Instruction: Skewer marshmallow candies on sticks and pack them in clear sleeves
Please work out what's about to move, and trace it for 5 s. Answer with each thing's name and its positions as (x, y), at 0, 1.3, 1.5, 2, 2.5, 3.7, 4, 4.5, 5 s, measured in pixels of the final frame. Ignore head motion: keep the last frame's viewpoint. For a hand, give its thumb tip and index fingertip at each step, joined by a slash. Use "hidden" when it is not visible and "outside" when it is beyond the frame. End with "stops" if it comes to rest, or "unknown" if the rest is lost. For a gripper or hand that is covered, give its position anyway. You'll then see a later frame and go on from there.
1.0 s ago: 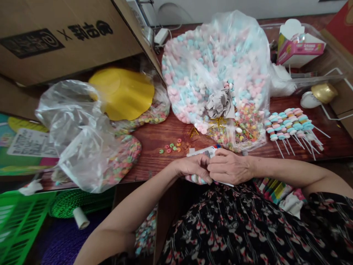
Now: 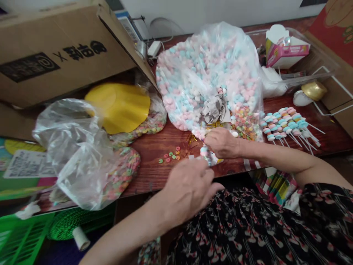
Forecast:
pastel marshmallow skewer: hidden hidden hidden hidden hidden (229, 150) (225, 154) (217, 154) (219, 155)
left hand: (216, 173)/(211, 172) (154, 221)/(155, 215) (196, 180)/(198, 173) (207, 165)/(208, 162) (208, 163)/(208, 166) (204, 158)/(204, 161) (205, 159)/(204, 162) (206, 160)/(207, 161) (217, 162)/(216, 156)
right hand: (207, 149)/(209, 151) (192, 196)/(190, 196) (204, 176)/(204, 179) (279, 142)/(278, 142) (276, 142)/(275, 141) (248, 153)/(242, 152) (242, 152)/(238, 153) (232, 152)/(231, 154) (234, 152)/(232, 154)

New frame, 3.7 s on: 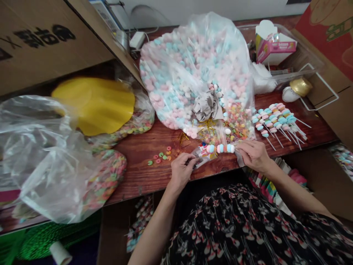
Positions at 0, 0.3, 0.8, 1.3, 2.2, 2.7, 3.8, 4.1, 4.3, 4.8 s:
pastel marshmallow skewer: (222, 149) (218, 153) (210, 153) (212, 154) (217, 162) (219, 165) (202, 146) (200, 148) (203, 145) (202, 145)
clear printed sleeve: (199, 155) (197, 158) (197, 155) (203, 156) (210, 167) (206, 179) (179, 135) (177, 135) (180, 134) (183, 134)
left hand: (197, 158)/(197, 161) (198, 159)/(197, 162) (199, 160)/(200, 161) (210, 161)/(209, 155) (223, 175)/(222, 157) (225, 183)/(227, 147) (190, 130)/(189, 139) (176, 129)/(186, 140) (178, 129)/(187, 140) (181, 130)/(193, 139)
right hand: (241, 150)/(235, 150) (235, 150)/(231, 151) (225, 150)/(224, 152) (227, 150)/(225, 152) (228, 157)/(229, 158) (228, 158)/(228, 160) (220, 152)/(215, 149) (216, 154)/(213, 155) (217, 150)/(215, 152) (218, 154)/(214, 153)

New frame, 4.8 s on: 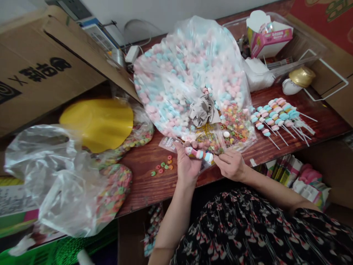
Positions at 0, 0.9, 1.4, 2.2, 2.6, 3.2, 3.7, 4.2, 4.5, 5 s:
pastel marshmallow skewer: (200, 154) (201, 157) (200, 154) (194, 152) (192, 156) (194, 154) (190, 156) (190, 156) (187, 159) (189, 154)
clear printed sleeve: (178, 146) (184, 145) (176, 149) (177, 149) (173, 150) (178, 151) (177, 154) (181, 154) (176, 155) (186, 152)
left hand: (176, 141)/(190, 148) (181, 143)/(195, 149) (164, 152)/(190, 139) (185, 144)/(193, 151) (188, 146)/(192, 155) (186, 145)/(197, 152) (166, 149)/(176, 149) (172, 143)/(181, 150) (168, 145)/(177, 152) (186, 148)/(193, 150)
right hand: (217, 161)/(213, 160) (219, 164)/(215, 166) (216, 157)/(215, 160) (211, 157)/(207, 157) (213, 160)/(213, 166) (218, 160)/(217, 164) (217, 162)/(215, 167) (214, 162)/(212, 164) (212, 169)/(213, 173) (209, 161)/(211, 167)

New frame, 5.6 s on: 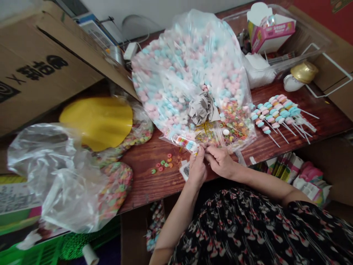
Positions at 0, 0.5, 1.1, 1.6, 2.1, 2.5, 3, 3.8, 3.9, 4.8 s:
pastel marshmallow skewer: (186, 144) (211, 140) (209, 155) (203, 151) (197, 161) (148, 164) (161, 157) (195, 142) (199, 142) (198, 144)
clear printed sleeve: (183, 142) (211, 139) hidden hidden (197, 161) (147, 161) (160, 155) (195, 139) (200, 139) (198, 141)
gold twist tie: hidden hidden hidden hidden hidden (182, 146) (180, 149) (191, 157) (193, 157) (197, 159)
left hand: (202, 147)/(209, 146) (211, 163)/(213, 175) (206, 161)/(206, 164) (207, 163)/(211, 163) (196, 171)/(196, 177) (158, 179)/(162, 179) (167, 173)/(171, 173) (196, 158)/(197, 165) stops
right hand: (206, 155)/(205, 160) (212, 160)/(201, 163) (208, 157)/(196, 154) (214, 157)/(212, 157) (203, 164)/(195, 166) (186, 154)/(187, 154) (187, 153)/(184, 156) (201, 158)/(189, 158) (200, 158)/(191, 158) (200, 159)/(200, 159)

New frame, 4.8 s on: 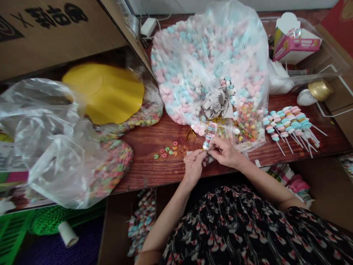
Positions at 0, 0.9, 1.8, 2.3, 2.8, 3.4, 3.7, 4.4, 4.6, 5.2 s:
pastel marshmallow skewer: (210, 137) (231, 154) (215, 146) (207, 136) (189, 169) hidden hidden hidden hidden hidden
clear printed sleeve: (211, 134) (234, 154) (215, 146) (207, 136) (189, 169) hidden hidden hidden hidden hidden
pastel marshmallow skewer: hidden hidden hidden hidden hidden hidden hidden (288, 128) (251, 135) (237, 141)
clear printed sleeve: (203, 155) (203, 155) (203, 155) (203, 155) (203, 155) (203, 155) (205, 149) (205, 150) (204, 150) (202, 148)
gold twist tie: (207, 151) (217, 161) hidden hidden hidden hidden hidden hidden hidden hidden
left hand: (205, 152)/(206, 160) (218, 165)/(218, 170) (219, 157)/(220, 159) (206, 141)/(204, 123) (191, 176)/(197, 173) (208, 162)/(209, 156) (203, 157)/(206, 155) (203, 156)/(203, 156) (208, 159)/(206, 152) (202, 156)/(203, 156)
right hand: (211, 152)/(211, 152) (222, 162)/(220, 166) (221, 152)/(223, 152) (215, 144)/(214, 148) (195, 171)/(197, 174) (227, 165)/(223, 169) (279, 141)/(276, 141) (295, 148)/(290, 147) (269, 150)/(267, 149) (255, 153)/(253, 153)

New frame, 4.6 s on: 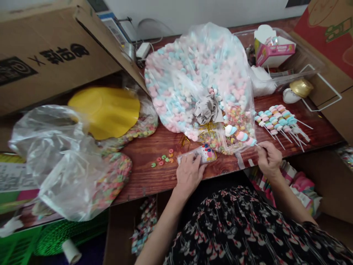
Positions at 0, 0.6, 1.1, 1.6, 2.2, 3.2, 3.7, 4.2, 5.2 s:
pastel marshmallow skewer: (240, 136) (228, 143) (223, 145) (223, 148) (218, 156) (208, 151) (222, 136) (223, 134) (225, 125)
clear printed sleeve: (199, 155) (197, 152) (196, 152) (194, 154) (194, 154) (210, 148) hidden hidden hidden
left hand: (203, 163)/(201, 156) (198, 160)/(199, 161) (198, 160)/(201, 161) (197, 161)/(198, 162) (200, 162)/(201, 162) (204, 157)/(207, 152) unknown
right hand: (259, 148)/(257, 148) (246, 152)/(244, 152) (243, 153)/(241, 154) (242, 154)/(241, 157) (240, 154)/(236, 156) (227, 149)/(226, 147) (235, 137)/(236, 134) (238, 129)/(234, 126) (238, 120)/(235, 118)

